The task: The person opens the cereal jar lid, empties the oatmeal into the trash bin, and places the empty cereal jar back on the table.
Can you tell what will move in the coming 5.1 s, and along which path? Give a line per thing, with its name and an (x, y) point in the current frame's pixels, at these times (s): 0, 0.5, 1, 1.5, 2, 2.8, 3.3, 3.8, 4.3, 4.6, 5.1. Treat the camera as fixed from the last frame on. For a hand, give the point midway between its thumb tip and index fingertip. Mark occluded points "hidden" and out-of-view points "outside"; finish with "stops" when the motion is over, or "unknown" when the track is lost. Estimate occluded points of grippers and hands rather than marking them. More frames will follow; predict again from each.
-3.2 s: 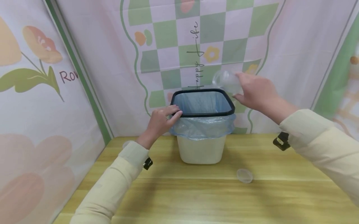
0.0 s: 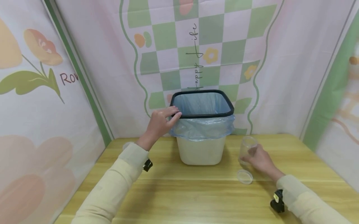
clear plastic jar with oatmeal: (128, 148) (128, 148) (128, 148) (128, 148) (128, 148) (128, 148) (133, 156) (132, 156) (134, 157) (135, 157) (144, 159)
round translucent jar lid: (128, 146) (128, 146) (128, 146) (128, 146) (128, 146) (128, 146) (128, 146) (130, 147) (131, 147) (133, 146) (144, 147)
left hand: (187, 113) (187, 113) (182, 110) (167, 114) (146, 123) (132, 143) (137, 152) (142, 155) (143, 157) (144, 157) (154, 161)
right hand: (253, 154) (253, 154) (253, 154) (258, 152) (261, 157) (251, 168) (241, 174) (231, 181) (225, 184) (224, 182) (222, 176)

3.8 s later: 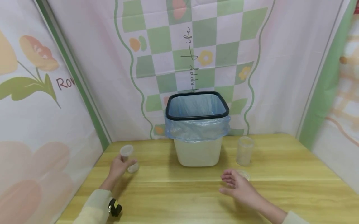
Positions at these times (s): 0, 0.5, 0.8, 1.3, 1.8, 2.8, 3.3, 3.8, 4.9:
clear plastic jar with oatmeal: (130, 159) (131, 159) (132, 160) (141, 161) (154, 167) (182, 180) (191, 185) (194, 187) (195, 191)
round translucent jar lid: (127, 150) (128, 150) (130, 149) (141, 150) (156, 156) (188, 167) (199, 171) (202, 174) (203, 177)
left hand: (140, 158) (140, 160) (142, 160) (151, 163) (164, 171) (191, 182) (200, 187) (202, 188) (203, 196)
right hand: (228, 181) (223, 184) (222, 182) (219, 176) (215, 173) (207, 172) (205, 172) (205, 173) (207, 178)

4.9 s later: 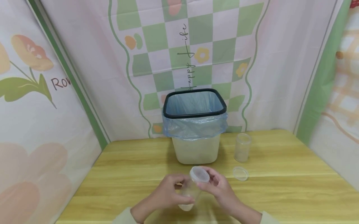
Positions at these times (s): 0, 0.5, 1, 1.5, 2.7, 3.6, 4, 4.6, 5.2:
left hand: (201, 194) (201, 193) (202, 187) (202, 189) (202, 185) (200, 189) (200, 194) (202, 187) (203, 190)

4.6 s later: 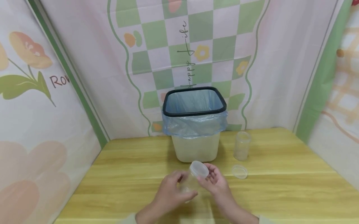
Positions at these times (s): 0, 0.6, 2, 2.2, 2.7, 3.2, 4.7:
clear plastic jar with oatmeal: (191, 184) (194, 187) (193, 185) (195, 187) (194, 188) (193, 192) (194, 187)
left hand: (201, 186) (203, 189) (203, 187) (204, 188) (204, 189) (204, 193) (203, 189)

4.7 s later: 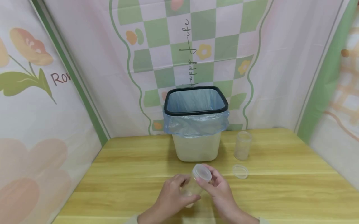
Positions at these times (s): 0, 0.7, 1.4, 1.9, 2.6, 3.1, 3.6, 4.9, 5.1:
round translucent jar lid: (202, 173) (209, 165) (227, 160) (242, 158) (251, 163) (258, 167) (261, 170) (258, 173) (258, 173)
right hand: (207, 171) (215, 163) (232, 158) (246, 155) (254, 162) (262, 167) (268, 173) (264, 176) (264, 176)

